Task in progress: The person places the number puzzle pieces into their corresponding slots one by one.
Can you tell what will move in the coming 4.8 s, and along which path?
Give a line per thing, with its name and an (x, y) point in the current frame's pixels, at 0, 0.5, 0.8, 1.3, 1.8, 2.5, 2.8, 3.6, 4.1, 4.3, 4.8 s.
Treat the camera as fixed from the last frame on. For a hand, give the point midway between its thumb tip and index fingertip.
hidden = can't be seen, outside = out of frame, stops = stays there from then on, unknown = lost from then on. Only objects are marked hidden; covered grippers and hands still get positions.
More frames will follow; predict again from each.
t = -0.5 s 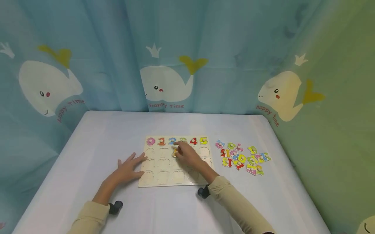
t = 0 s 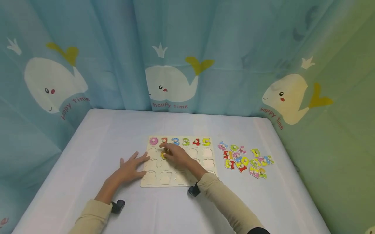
orange number 6 piece: (165, 154) (151, 153) stops
pink number 7 piece: (243, 150) (243, 150) (243, 150) (243, 150) (243, 147) (174, 149) (167, 151) stops
green number 9 piece: (234, 148) (234, 148) (234, 148) (234, 148) (234, 148) (234, 148) (234, 148) (235, 146) (181, 149) (192, 143) (231, 144)
right hand: (160, 150) (150, 149) (150, 149) (213, 140) (240, 145) (172, 145) (165, 146) (234, 142) (181, 145) (193, 140) (235, 141)

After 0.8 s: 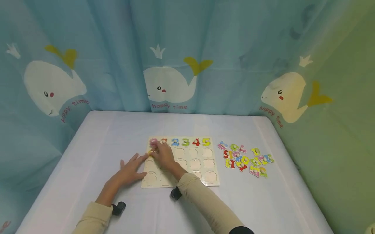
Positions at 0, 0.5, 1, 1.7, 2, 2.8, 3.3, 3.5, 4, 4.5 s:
pink number 7 piece: (243, 149) (243, 149) (243, 147) (174, 149) (167, 151) stops
green number 9 piece: (234, 147) (234, 147) (234, 147) (234, 147) (234, 147) (235, 145) (180, 150) (192, 143) (231, 144) (231, 144)
right hand: (149, 150) (213, 140) (240, 144) (171, 145) (165, 147) (233, 142) (181, 146) (193, 140) (235, 140) unknown

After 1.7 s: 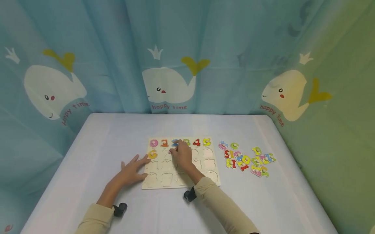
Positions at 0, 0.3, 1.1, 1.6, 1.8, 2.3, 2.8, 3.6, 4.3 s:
pink number 7 piece: (174, 150) (167, 152) stops
yellow number 8 piece: (246, 159) (246, 159) (246, 159) (246, 159) (246, 159) hidden hidden (180, 153) (180, 153)
green number 9 piece: (234, 146) (234, 146) (235, 145) (180, 150) (192, 143) (231, 144) stops
right hand: (171, 146) (165, 148) (234, 141) (181, 146) (193, 140) (236, 140) unknown

